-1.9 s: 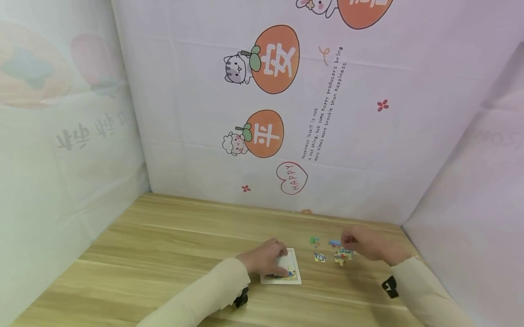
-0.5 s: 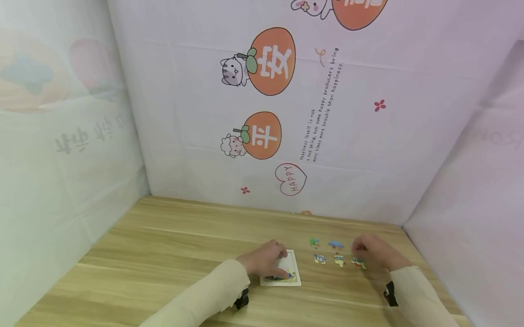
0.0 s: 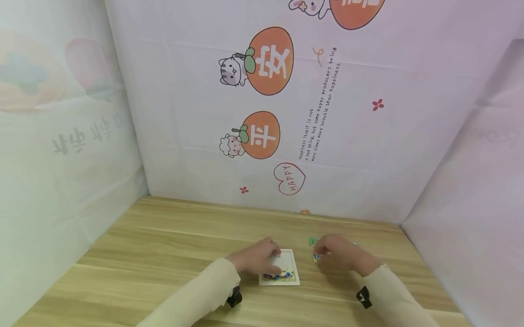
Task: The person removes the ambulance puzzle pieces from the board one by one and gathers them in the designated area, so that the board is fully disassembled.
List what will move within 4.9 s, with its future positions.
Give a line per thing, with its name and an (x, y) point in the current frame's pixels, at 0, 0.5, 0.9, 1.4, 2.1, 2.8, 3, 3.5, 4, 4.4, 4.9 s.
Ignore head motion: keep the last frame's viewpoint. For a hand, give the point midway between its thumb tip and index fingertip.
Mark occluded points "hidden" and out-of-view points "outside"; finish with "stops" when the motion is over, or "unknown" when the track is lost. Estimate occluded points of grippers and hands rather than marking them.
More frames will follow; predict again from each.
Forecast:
yellow puzzle piece with dark blue stripe: (269, 276) (269, 276) (268, 274) (268, 274) (267, 272) (277, 268) (292, 269) (323, 271) (326, 279) stops
left hand: (286, 264) (273, 269) (272, 274) stops
right hand: (322, 258) (283, 268) (272, 275) (273, 275) (272, 269) (283, 264) (297, 263) (326, 264) (328, 271) (327, 270) (313, 264)

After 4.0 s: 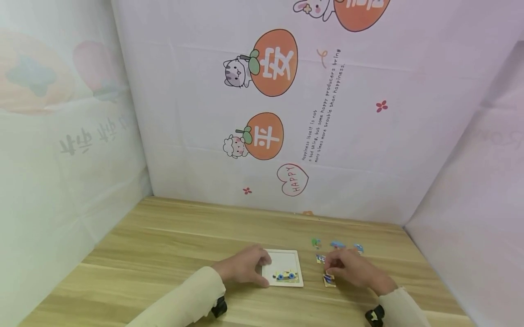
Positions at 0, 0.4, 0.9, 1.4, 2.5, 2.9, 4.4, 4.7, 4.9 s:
yellow edge puzzle piece with blue wheel: (280, 277) (280, 277) (280, 277) (280, 277) (281, 276) (281, 275) (352, 280) stops
right hand: (332, 272) (331, 271) (317, 264) (293, 274) (293, 277) (290, 274) (361, 279) (359, 277) (353, 271)

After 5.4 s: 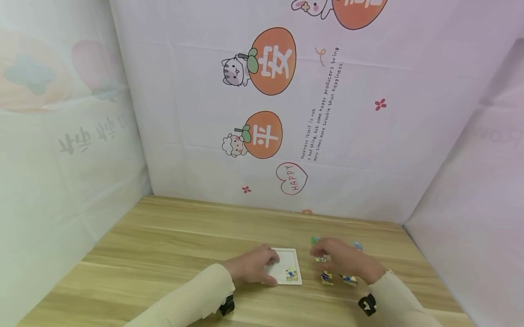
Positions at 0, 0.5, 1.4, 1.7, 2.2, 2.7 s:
yellow corner puzzle piece with blue wheel: (292, 274) (292, 274) (292, 273) (298, 269) (343, 267) (371, 279)
right hand: (318, 263) (297, 272) (296, 265) (302, 259) (348, 259) (377, 271)

